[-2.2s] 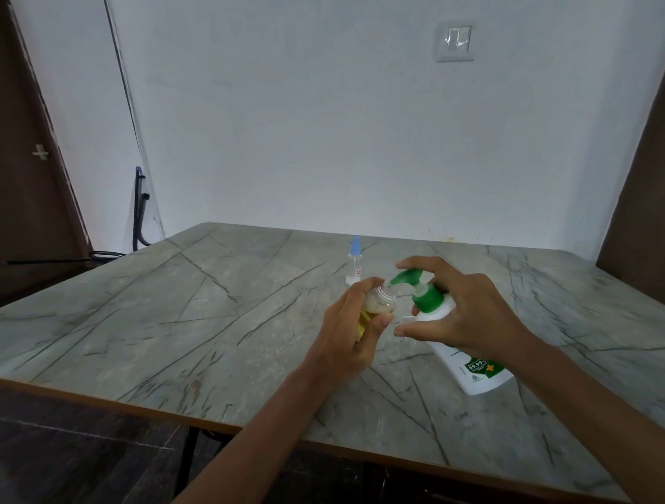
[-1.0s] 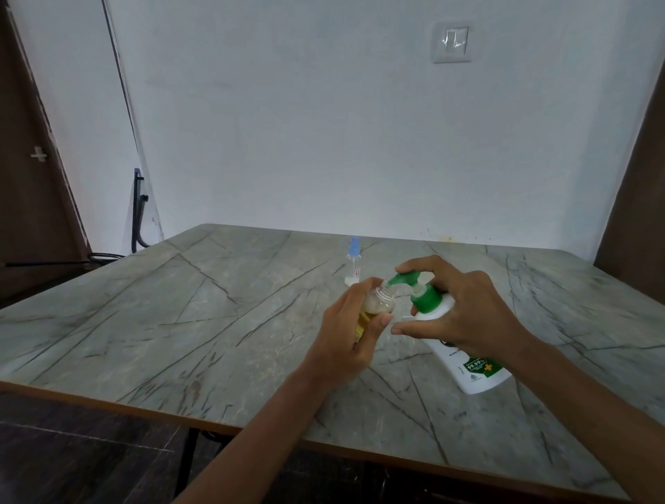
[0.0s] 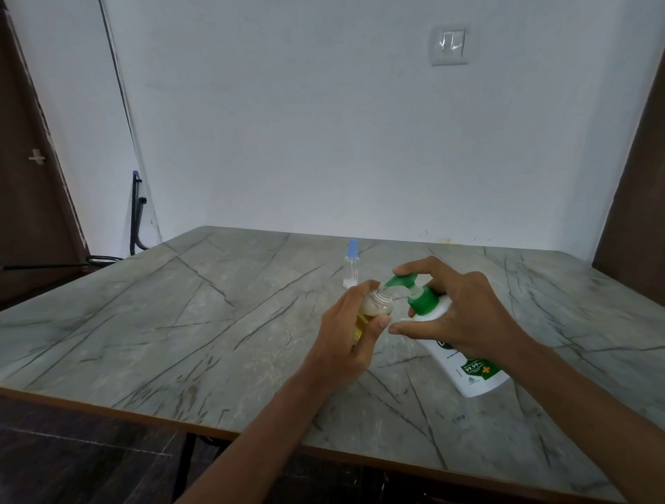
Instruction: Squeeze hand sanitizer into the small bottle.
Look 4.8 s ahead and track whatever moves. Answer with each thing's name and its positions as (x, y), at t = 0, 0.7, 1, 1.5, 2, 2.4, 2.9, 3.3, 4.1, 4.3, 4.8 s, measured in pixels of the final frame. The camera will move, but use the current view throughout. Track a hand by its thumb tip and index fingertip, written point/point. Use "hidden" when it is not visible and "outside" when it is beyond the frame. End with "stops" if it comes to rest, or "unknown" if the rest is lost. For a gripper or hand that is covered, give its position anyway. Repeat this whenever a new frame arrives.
right hand: (396, 333)/(398, 271) (394, 330)/(397, 271) (396, 329)/(400, 275) (393, 330)/(396, 267) (392, 328)/(398, 276) (392, 331)/(394, 269) (389, 329)/(394, 272) (388, 329)/(389, 269) (389, 338)/(394, 278) (387, 333)/(386, 264) (386, 331)/(390, 273)

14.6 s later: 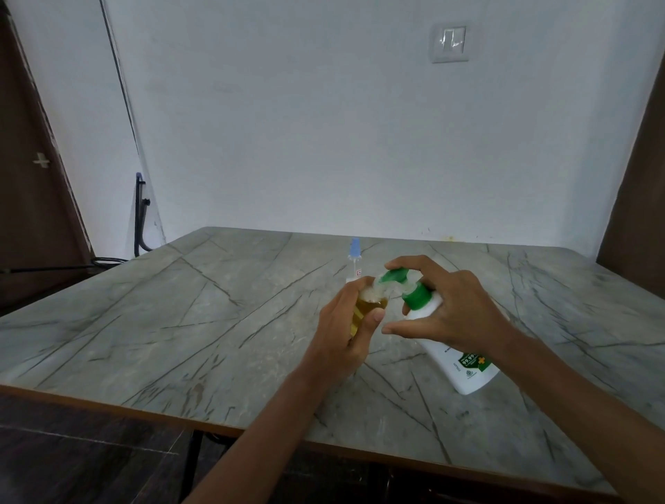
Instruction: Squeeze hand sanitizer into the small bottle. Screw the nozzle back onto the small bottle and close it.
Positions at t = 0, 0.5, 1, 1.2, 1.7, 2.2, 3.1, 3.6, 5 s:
white Dettol pump bottle with green top: (442, 336) (444, 337) (441, 336) (442, 336) (440, 335) (440, 335) (442, 334) (454, 338) (475, 260)
small clear bottle of yellow liquid: (366, 310) (369, 313) (367, 309) (368, 312) (367, 309) (368, 310) (368, 309) (377, 309) (385, 320)
left hand: (382, 303)/(373, 278) (383, 306)/(377, 283) (382, 301)/(372, 279) (380, 305)/(373, 283) (381, 301)/(372, 278) (381, 303)/(372, 282) (385, 300)/(375, 278) (394, 305)/(387, 282) (402, 318)/(386, 292)
right hand: (386, 328)/(388, 263) (384, 325)/(395, 275) (382, 329)/(389, 268) (383, 325)/(394, 274) (381, 333)/(387, 263) (381, 327)/(392, 270) (387, 322)/(389, 261) (409, 328)/(409, 250) (466, 248)/(483, 195)

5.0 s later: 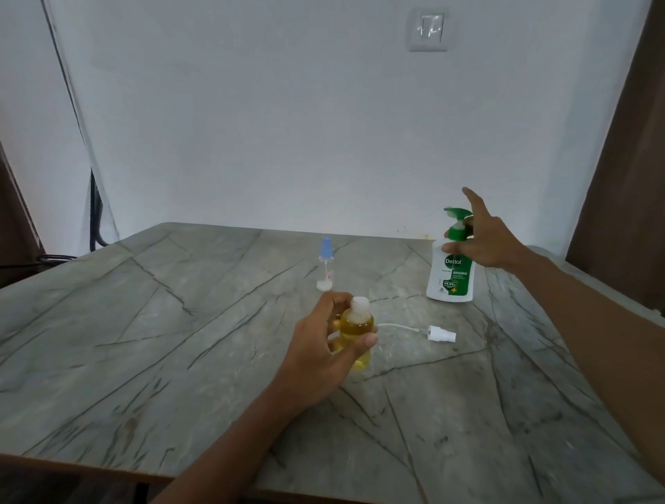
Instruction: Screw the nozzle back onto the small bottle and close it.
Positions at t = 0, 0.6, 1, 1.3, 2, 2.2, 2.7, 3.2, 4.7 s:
small clear bottle of yellow liquid: (356, 335) (355, 332) (360, 339) (360, 339) (359, 339) (359, 339) (359, 342) (360, 344) (358, 350)
white spray nozzle with dip tube: (436, 334) (436, 334) (436, 334) (436, 334) (436, 334) (436, 334) (448, 306) (423, 276) (362, 312)
left hand: (375, 333)/(358, 302) (371, 332)/(355, 302) (377, 339)/(360, 308) (375, 338)/(360, 308) (376, 337)/(359, 308) (375, 337)/(358, 308) (378, 343)/(360, 311) (378, 343)/(360, 312) (377, 346)/(362, 316)
right hand: (444, 249)/(462, 193) (452, 244)/(469, 215) (448, 292)/(475, 242) (451, 278)/(492, 236) (460, 267)/(500, 231) (435, 320)/(435, 295) (436, 307)/(429, 298) (430, 281)/(413, 277) (348, 323)/(364, 313)

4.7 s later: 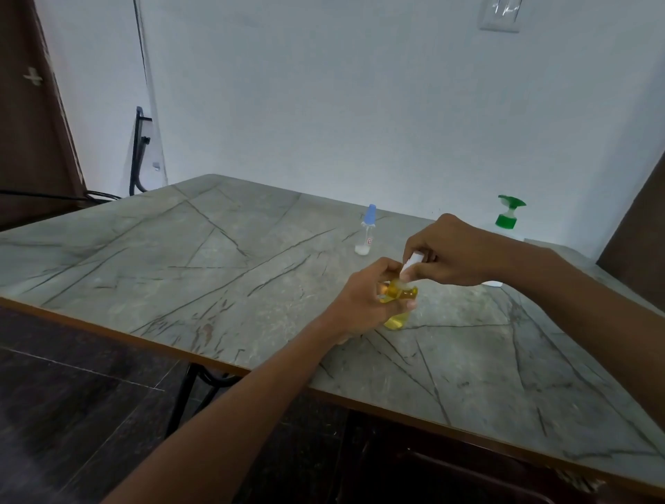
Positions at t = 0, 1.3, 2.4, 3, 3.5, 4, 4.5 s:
small clear bottle of yellow liquid: (398, 302) (400, 302) (399, 304) (401, 303) (406, 304) (426, 265) (428, 250)
white spray nozzle with dip tube: (410, 268) (409, 270) (407, 272) (409, 270) (412, 274) (431, 238) (434, 226)
left hand: (418, 300)/(405, 275) (419, 305)/(404, 280) (421, 304)/(404, 282) (417, 305)/(405, 282) (417, 298)/(403, 273) (378, 248)/(388, 253) (380, 251)/(391, 254)
right hand: (396, 276)/(409, 272) (408, 272)/(395, 267) (401, 280)/(395, 271) (398, 276)/(397, 262) (384, 319)/(401, 296) (405, 274)/(422, 265) (412, 257)/(429, 248)

